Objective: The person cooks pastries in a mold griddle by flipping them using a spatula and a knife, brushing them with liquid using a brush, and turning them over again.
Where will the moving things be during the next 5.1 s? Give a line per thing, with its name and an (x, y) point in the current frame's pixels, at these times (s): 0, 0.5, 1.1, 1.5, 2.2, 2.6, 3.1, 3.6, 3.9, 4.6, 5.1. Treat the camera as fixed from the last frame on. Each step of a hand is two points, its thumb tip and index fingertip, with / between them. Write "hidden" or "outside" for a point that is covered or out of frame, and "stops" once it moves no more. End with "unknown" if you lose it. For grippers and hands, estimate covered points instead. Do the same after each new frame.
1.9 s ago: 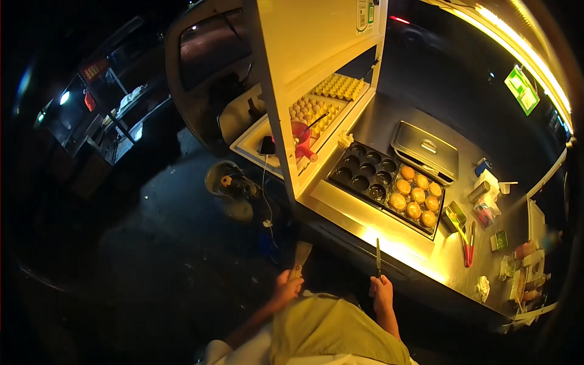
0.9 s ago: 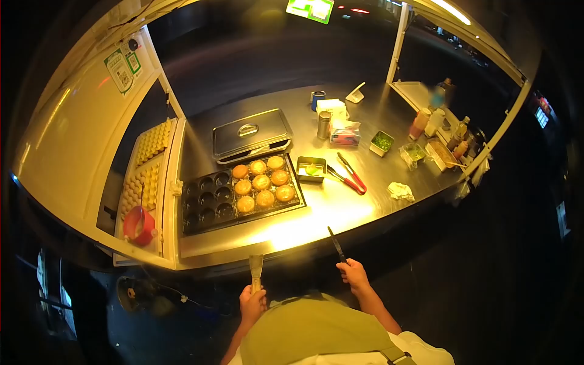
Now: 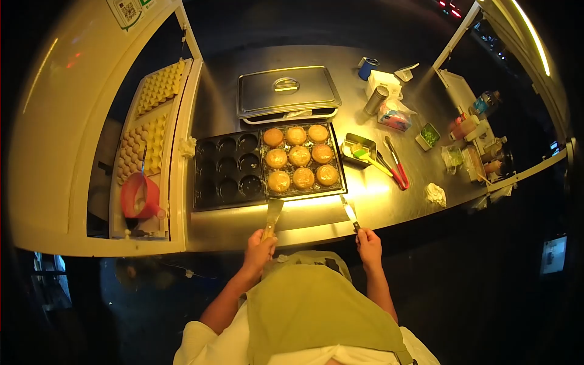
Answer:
wooden-handled metal spatula: (271, 221) (284, 202) (295, 197) (297, 196) (287, 178) (291, 169) (289, 161) (288, 162) (291, 167) (292, 170) (287, 169)
narrow dark-handled knife: (351, 215) (324, 172) (326, 161) (330, 184) (322, 153) (321, 145) (316, 151) (315, 157) (327, 161) (321, 166) (315, 158)
left hand: (275, 237)/(274, 237) (287, 215)/(286, 215) (296, 209)/(295, 212) (297, 207)/(295, 209) (287, 191)/(287, 192) (290, 178)/(288, 183) (284, 170)/(288, 172) (284, 172)/(289, 174) (284, 178)/(285, 181) (287, 181)/(290, 183) (283, 179)/(283, 182)
right hand: (359, 230)/(355, 234) (331, 175)/(336, 176) (339, 156)/(342, 164) (343, 181)/(344, 188) (329, 155)/(334, 159) (326, 142)/(331, 148) (329, 150)/(330, 152) (330, 155)/(329, 155) (338, 161)/(337, 163) (337, 167)/(336, 167) (331, 161)/(331, 162)

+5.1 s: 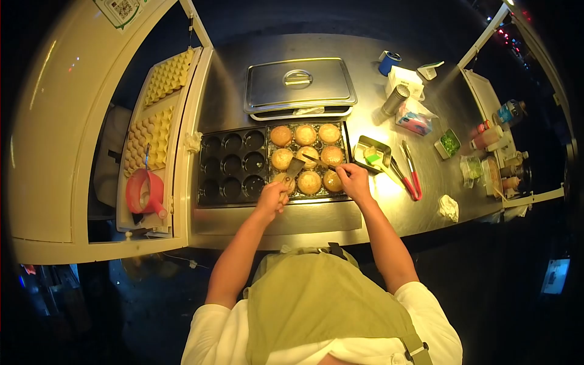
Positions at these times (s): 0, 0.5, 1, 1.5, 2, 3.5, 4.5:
wooden-handled metal spatula: (290, 175) (291, 176) (282, 185) (236, 286) (181, 307) (297, 175) (292, 176)
narrow dark-handled knife: (322, 163) (321, 163) (319, 164) (246, 258) (193, 275) (321, 148) (337, 162)
left hand: (285, 186)/(286, 189) (282, 185)/(288, 188) (277, 199)/(280, 200) (243, 296)/(247, 292) (186, 313)/(188, 312) (294, 187)/(298, 189) (287, 187)/(289, 191)
right hand: (339, 169)/(339, 169) (331, 164)/(333, 164) (336, 171)/(332, 172) (260, 254)/(255, 252) (192, 272)/(193, 269) (329, 152)/(336, 155) (342, 164)/(342, 162)

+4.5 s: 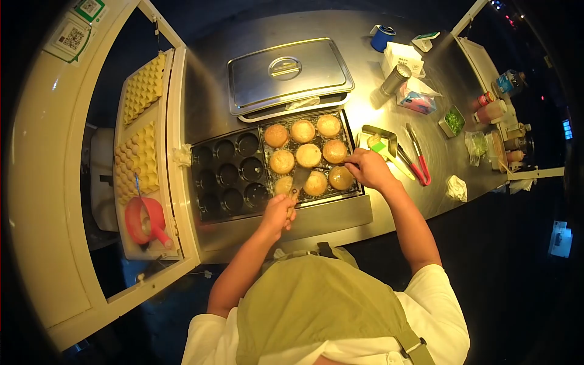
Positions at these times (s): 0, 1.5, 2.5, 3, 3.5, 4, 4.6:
wooden-handled metal spatula: (297, 185) (304, 175) (217, 322) (206, 332) (224, 284) (270, 201) (267, 189)
narrow dark-handled knife: (343, 162) (342, 162) (224, 313) (207, 304) (279, 241) (304, 160) (305, 148)
left hand: (293, 199)/(296, 202) (298, 188)/(303, 188) (226, 330)/(227, 323) (212, 337)/(215, 335) (228, 298)/(232, 292) (273, 212)/(274, 215) (268, 199)/(269, 203)
right hand: (349, 165)/(348, 162) (357, 170)/(355, 166) (230, 309)/(226, 307) (211, 304)/(210, 299) (298, 247)/(296, 244) (314, 165)/(321, 167) (313, 141)/(318, 147)

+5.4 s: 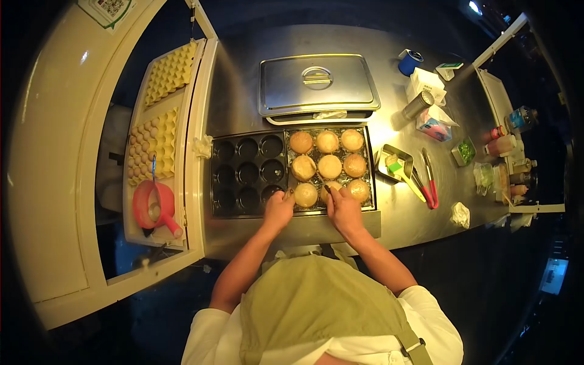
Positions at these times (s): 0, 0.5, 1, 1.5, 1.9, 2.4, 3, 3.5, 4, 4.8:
wooden-handled metal spatula: (289, 190) (287, 187) (289, 196) (304, 188) (346, 185) (349, 188) (344, 182) (323, 214) (321, 220) (320, 221)
narrow dark-handled knife: (327, 189) (325, 185) (324, 195) (384, 176) (382, 163) (389, 177) (379, 184) (372, 197) (357, 185) (345, 215)
left hand: (293, 194)/(288, 200) (287, 204)/(281, 200) (285, 205)/(286, 210) (300, 204)/(303, 204) (340, 194)/(341, 197) (348, 188)/(349, 194) (342, 195)/(336, 190) (316, 226)/(321, 227) (315, 229)/(320, 232) (319, 221)/(323, 225)
right hand: (330, 197)/(330, 190) (336, 195)/(333, 201) (333, 202)/(331, 196) (389, 182)/(389, 179) (392, 160)/(394, 169) (396, 188)/(394, 187) (389, 197)/(383, 204) (381, 205)/(379, 204) (372, 182)/(375, 190) (360, 228)/(358, 220)

